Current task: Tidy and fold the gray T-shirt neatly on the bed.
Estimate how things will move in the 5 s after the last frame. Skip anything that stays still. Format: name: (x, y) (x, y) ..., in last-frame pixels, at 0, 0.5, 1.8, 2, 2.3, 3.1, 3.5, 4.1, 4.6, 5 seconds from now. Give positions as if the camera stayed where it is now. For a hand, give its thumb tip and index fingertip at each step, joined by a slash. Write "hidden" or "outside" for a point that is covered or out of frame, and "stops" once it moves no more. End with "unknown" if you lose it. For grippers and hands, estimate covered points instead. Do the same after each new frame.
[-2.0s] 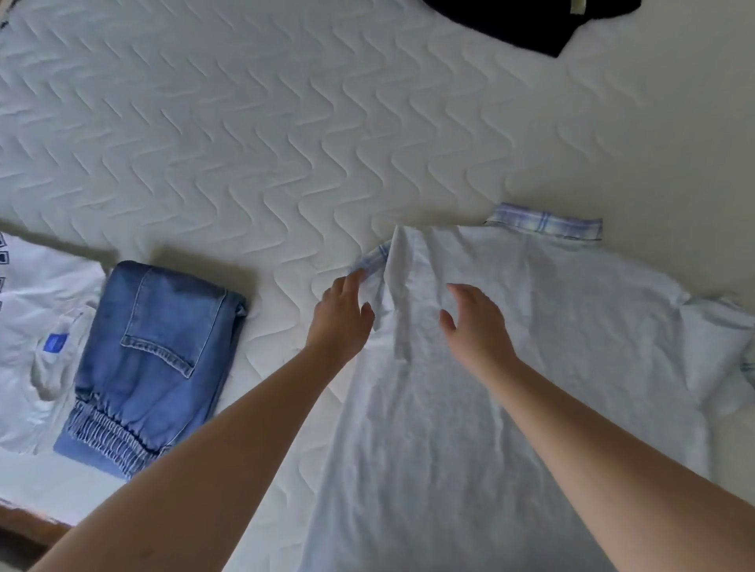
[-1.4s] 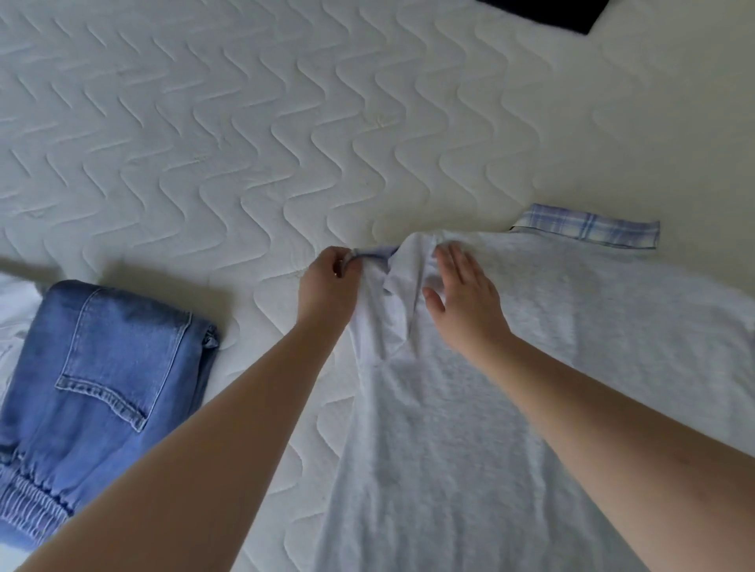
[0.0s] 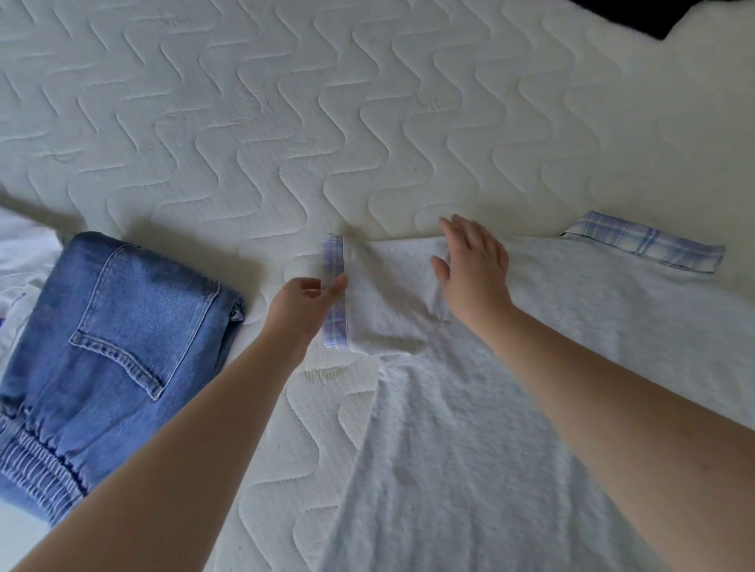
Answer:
gray T-shirt with plaid collar: (584, 436) (563, 433) (584, 446) (587, 444) (589, 446) (604, 458) (603, 474) (602, 468) (617, 472) (621, 474)
left hand: (346, 275)/(329, 285) (326, 314)/(324, 335) (459, 234)/(462, 230) (472, 238)/(464, 234) (474, 222)/(458, 226) (448, 256)/(436, 267) (580, 279)/(595, 281) (499, 256)/(504, 241) (509, 264)/(511, 236) (531, 240)/(507, 236)
right hand: (436, 253)/(445, 217) (379, 229)/(381, 226) (538, 243)/(555, 232) (555, 230)/(560, 228) (566, 223)/(563, 211) (500, 257)/(480, 257) (620, 312)/(578, 314) (588, 334)/(590, 349) (609, 352)/(603, 359) (650, 365)/(648, 379)

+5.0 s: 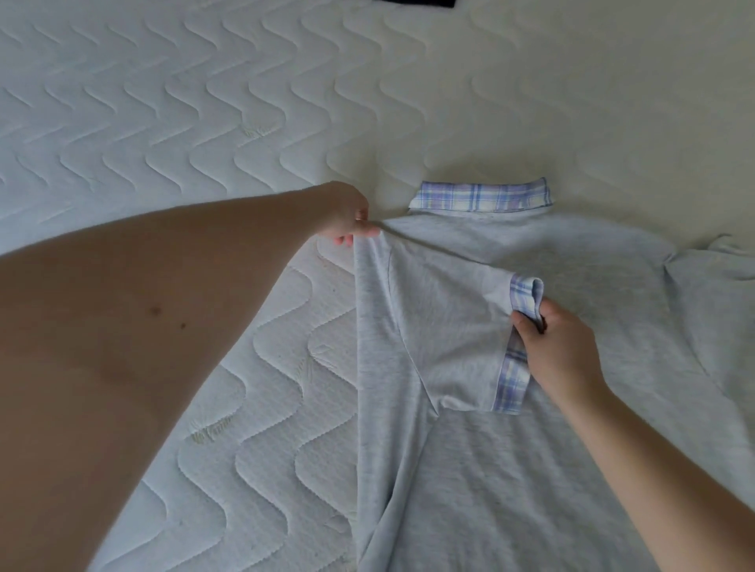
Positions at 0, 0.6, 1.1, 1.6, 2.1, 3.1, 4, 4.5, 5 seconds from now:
gray T-shirt with plaid collar: (537, 425) (553, 454) (557, 473) (560, 518) (561, 506) (563, 507) (563, 459) (557, 454) (554, 442)
left hand: (377, 230)/(357, 233) (346, 362)/(348, 375) outside outside outside outside (425, 492)/(410, 427) (348, 271)/(366, 228) (377, 225)/(359, 227)
right hand: (518, 311)/(524, 324) (428, 424)/(437, 421) (386, 505)/(387, 491) outside outside outside (508, 391)/(509, 403) (512, 285)/(528, 288) (548, 283)/(556, 288)

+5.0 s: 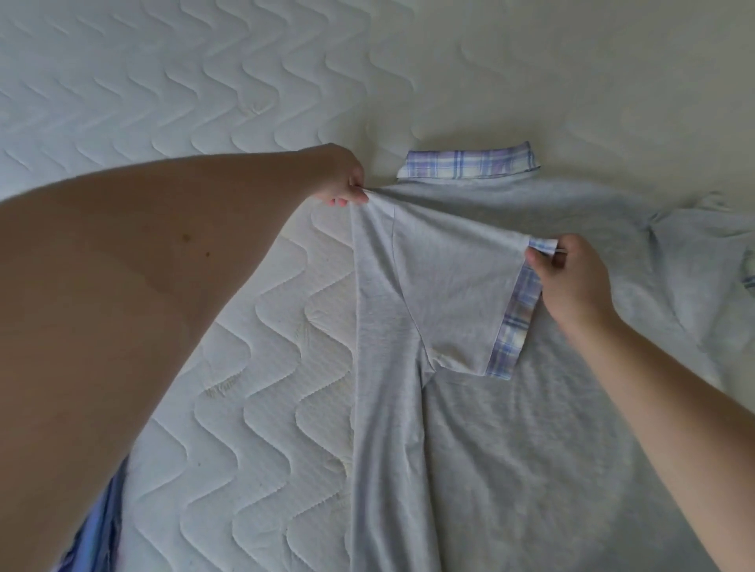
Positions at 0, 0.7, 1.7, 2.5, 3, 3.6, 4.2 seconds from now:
gray T-shirt with plaid collar: (531, 395) (535, 397) (539, 438) (529, 481) (530, 458) (531, 460) (521, 456)
left hand: (366, 196)/(350, 200) (387, 288)/(379, 275) (367, 470)/(375, 474) outside outside outside (352, 531)/(343, 508)
right hand: (529, 246)/(539, 252) (432, 343)/(434, 310) (406, 516)/(417, 518) outside outside outside (414, 535)/(428, 530)

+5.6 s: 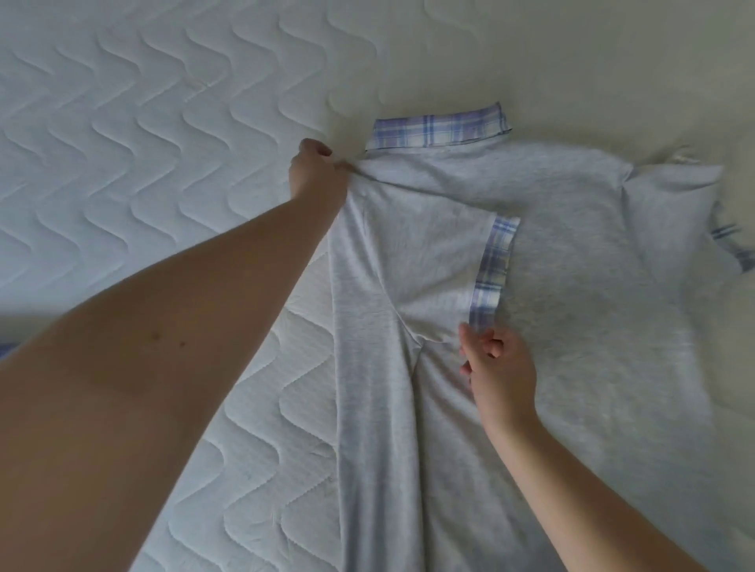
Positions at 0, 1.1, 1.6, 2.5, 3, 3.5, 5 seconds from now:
gray T-shirt with plaid collar: (513, 360) (491, 354) (571, 350) (494, 375) (470, 368) (475, 356) (489, 399)
left hand: (339, 163)/(330, 159) (619, 255)/(627, 216) (630, 243)/(615, 193) (495, 210)/(521, 190) (574, 179)/(546, 150) (564, 180)/(562, 153) (572, 379)/(555, 376)
right hand: (464, 323)/(474, 339) (705, 245)/(747, 233) (742, 241)/outside (481, 293)/(502, 224) (487, 343)/(536, 291) (510, 323)/(559, 269) (626, 549)/(633, 486)

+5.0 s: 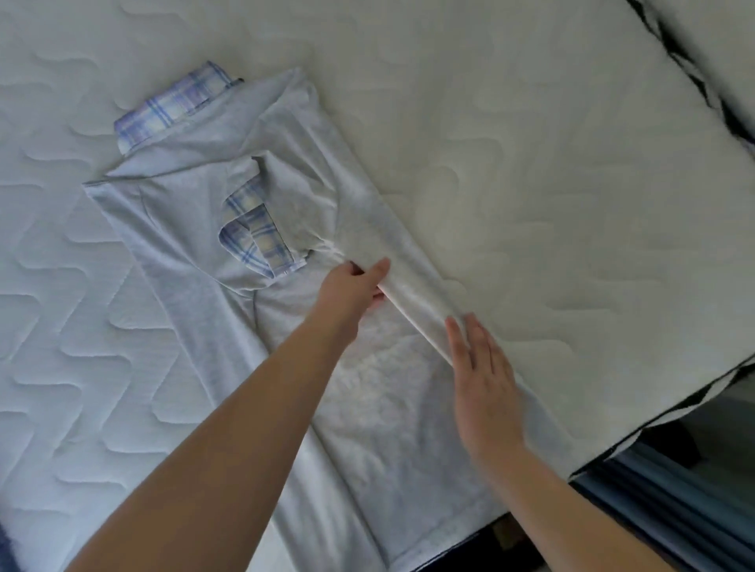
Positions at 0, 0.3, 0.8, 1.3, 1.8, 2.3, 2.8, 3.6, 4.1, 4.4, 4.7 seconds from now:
gray T-shirt with plaid collar: (324, 313) (331, 338) (335, 342) (338, 354) (340, 361) (335, 361) (324, 351) (307, 324) (314, 317) (307, 306) (303, 294)
left hand: (383, 261)/(380, 268) (453, 308)/(444, 298) (443, 379)/(446, 385) (459, 453)/(456, 441) (411, 391)/(400, 388) (382, 371)/(383, 386) (390, 360)/(388, 375) (302, 268)/(301, 272) (274, 163)/(235, 141) (253, 130)/(253, 138) (228, 104)/(233, 115)
right hand: (474, 369)/(460, 319) (536, 445)/(539, 387) (530, 484)/(560, 448) (537, 483)/(542, 476) (550, 489)/(528, 493) (497, 503)/(505, 513) (478, 516)/(481, 541) (423, 392)/(421, 407) (321, 282)/(316, 281) (297, 238)/(294, 245) (278, 224)/(279, 232)

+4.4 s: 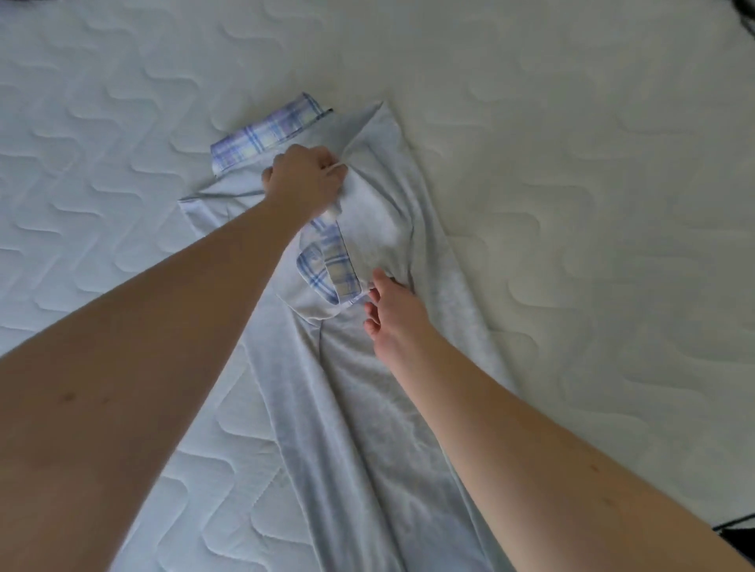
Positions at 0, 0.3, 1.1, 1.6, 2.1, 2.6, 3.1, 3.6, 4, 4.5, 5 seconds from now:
gray T-shirt with plaid collar: (372, 342) (372, 334) (373, 339) (376, 338) (373, 339) (374, 344) (376, 339) (376, 332) (369, 337) (365, 328) (367, 327)
left hand: (340, 164)/(336, 169) (322, 141)/(325, 152) (288, 176)/(284, 179) (272, 227)/(263, 202) (246, 192)/(252, 183) (277, 250)/(276, 208) (237, 217)/(252, 216) (246, 216)/(262, 230) (235, 206)/(260, 190) (380, 112)/(375, 122) (379, 111)/(377, 89)
right hand: (371, 275)/(368, 284) (356, 263)/(356, 270) (338, 257)/(331, 262) (324, 297)/(315, 307) (322, 295)/(316, 308) (324, 301)/(328, 343) (341, 317)/(345, 309) (341, 318)/(349, 316) (366, 287)/(375, 284) (425, 229)/(434, 239) (444, 222)/(446, 224)

